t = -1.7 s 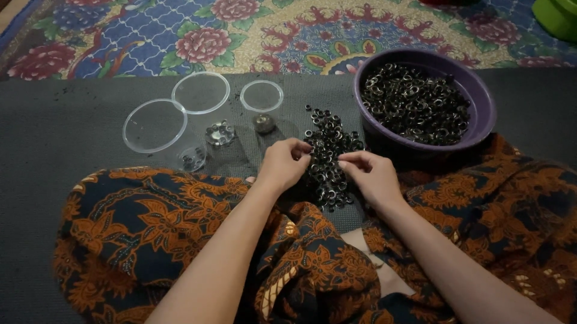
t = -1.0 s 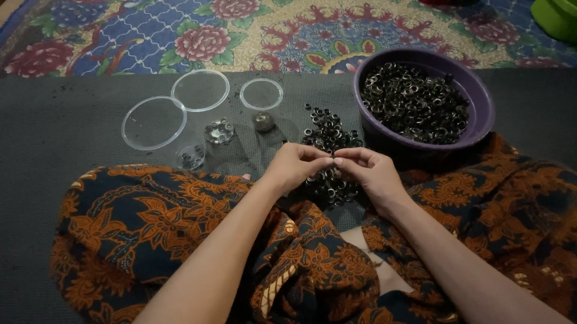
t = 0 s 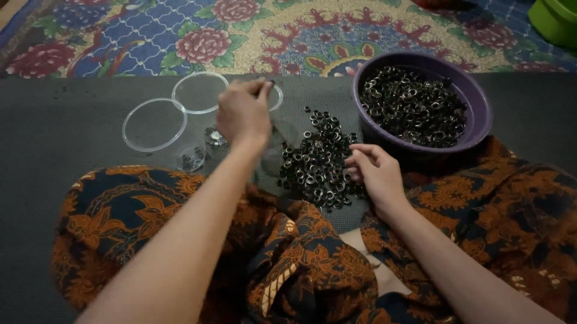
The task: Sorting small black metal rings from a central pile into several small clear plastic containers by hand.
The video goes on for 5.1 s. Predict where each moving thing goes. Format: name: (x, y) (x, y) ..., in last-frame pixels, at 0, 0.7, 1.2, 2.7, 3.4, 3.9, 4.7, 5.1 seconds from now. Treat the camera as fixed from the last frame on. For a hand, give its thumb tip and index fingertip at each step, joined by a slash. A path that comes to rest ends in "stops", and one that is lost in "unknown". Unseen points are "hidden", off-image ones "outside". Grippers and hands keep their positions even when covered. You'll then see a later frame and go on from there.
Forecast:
left hand: (266, 87)/(263, 88) (302, 170)/(309, 172) (330, 161)/(328, 154) (329, 158)/(328, 160) (259, 83)/(261, 78) (347, 153)/(345, 148) (342, 141)/(340, 143) (227, 72)/(227, 74)
right hand: (354, 153)/(350, 149) (338, 178)/(340, 174) (341, 158)/(336, 158) (334, 160)/(337, 153) (344, 154)/(341, 151) (350, 147)/(346, 145) (356, 143)/(349, 143) (358, 144)/(353, 142)

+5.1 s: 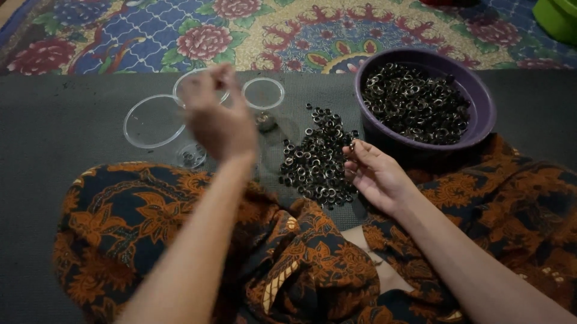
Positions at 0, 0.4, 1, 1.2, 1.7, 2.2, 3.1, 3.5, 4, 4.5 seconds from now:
small black metal ring: (352, 146) (351, 147) (338, 151) (333, 153) (208, 84) hidden hidden hidden hidden hidden
small black metal ring: hidden hidden hidden hidden hidden hidden (323, 155) (330, 156) (268, 120) (186, 71)
left hand: (228, 72)/(229, 73) (153, 89)/(139, 91) (335, 172)/(343, 161) (335, 163)/(342, 148) (205, 77)/(194, 75) (301, 164)/(296, 167) (315, 159)/(317, 155) (322, 162)/(322, 155) (240, 80)/(245, 85) (187, 70)/(186, 67)
right hand: (359, 144)/(354, 142) (359, 148)/(351, 145) (339, 164)/(336, 157) (344, 150)/(337, 152) (347, 156)/(344, 156) (324, 177)/(325, 161) (328, 161)/(328, 159) (334, 155)/(329, 158) (332, 159)/(327, 160) (335, 169)/(330, 163)

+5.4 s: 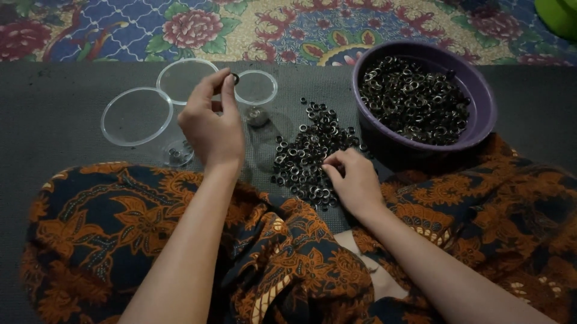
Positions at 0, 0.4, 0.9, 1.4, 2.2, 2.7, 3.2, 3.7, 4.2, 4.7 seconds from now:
small black metal ring: (234, 79) (229, 78) (222, 73) (206, 78) (161, 70) hidden hidden hidden hidden hidden
small black metal ring: hidden hidden hidden hidden hidden hidden (328, 151) (136, 87) hidden hidden
left hand: (228, 77)/(227, 69) (223, 77)/(223, 72) (222, 75)/(216, 68) (218, 80)/(197, 69) (166, 73)/(156, 66) (223, 81)/(212, 62) (324, 159)/(323, 151) (144, 88)/(140, 91) (168, 107)/(155, 75) (328, 172)/(325, 160)
right hand: (326, 170)/(325, 168) (328, 163)/(330, 164) (323, 171)/(322, 163) (322, 171)/(321, 162) (319, 163)/(324, 164) (324, 161)/(324, 165) (333, 148)/(322, 159) (327, 173)/(328, 162) (318, 178)/(322, 172) (329, 159)/(323, 170)

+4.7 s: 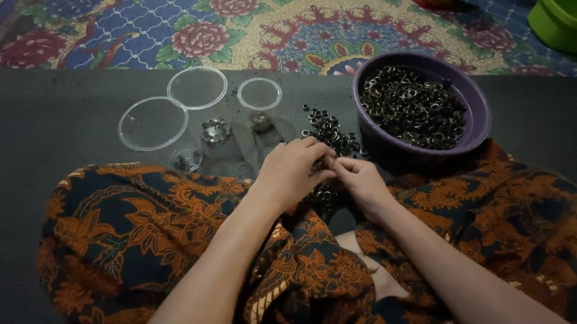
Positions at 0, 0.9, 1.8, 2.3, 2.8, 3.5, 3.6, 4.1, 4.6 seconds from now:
left hand: (329, 174)/(327, 161) (309, 115)/(295, 92) (301, 140)/(303, 140) (283, 180)/(288, 185) (284, 179)/(292, 180) (318, 160)/(318, 163) (319, 160)/(318, 165) (319, 160)/(321, 162) (315, 159)/(318, 158)
right hand: (331, 161)/(324, 172) (351, 143)/(337, 151) (321, 188)/(316, 177) (314, 189)/(317, 180) (313, 188)/(317, 183) (328, 159)/(324, 163) (328, 158)/(325, 162) (331, 157)/(333, 157) (329, 158)/(330, 155)

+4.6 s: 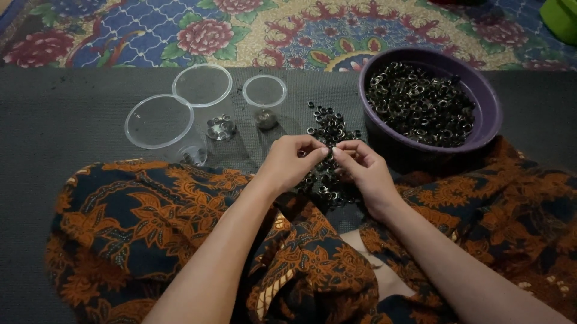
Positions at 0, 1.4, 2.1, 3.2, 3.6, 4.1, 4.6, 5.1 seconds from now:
left hand: (321, 153)/(323, 153) (213, 75)/(212, 67) (210, 95)/(208, 73) (327, 144)/(328, 147) (325, 146)/(327, 149) (326, 149)/(329, 151) stops
right hand: (334, 153)/(336, 150) (316, 185)/(311, 170) (313, 193)/(312, 189) (335, 147)/(333, 143) (341, 148)/(340, 140) (344, 147)/(347, 140) (332, 156)/(340, 140) (334, 154)/(333, 151)

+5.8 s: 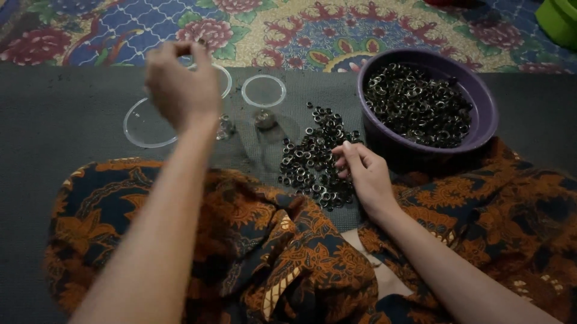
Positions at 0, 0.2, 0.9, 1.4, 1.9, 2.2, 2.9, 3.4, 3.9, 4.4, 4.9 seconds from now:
left hand: (194, 46)/(194, 54) (198, 52)/(200, 64) (330, 148)/(333, 150) (330, 148)/(332, 154) (303, 115)/(303, 122) (264, 87)/(261, 82) (321, 143)/(327, 141) (205, 66)/(207, 59) (169, 94)/(175, 90) (301, 164)/(303, 164) (305, 165)/(302, 167)
right hand: (348, 147)/(332, 156) (345, 148)/(332, 155) (332, 150)/(329, 138) (327, 156)/(328, 145) (333, 151)/(334, 146) (333, 152)/(335, 147) (328, 157)/(337, 135) (335, 152)/(334, 144) (348, 157)/(349, 145) (321, 176)/(320, 171) (326, 169)/(329, 168)

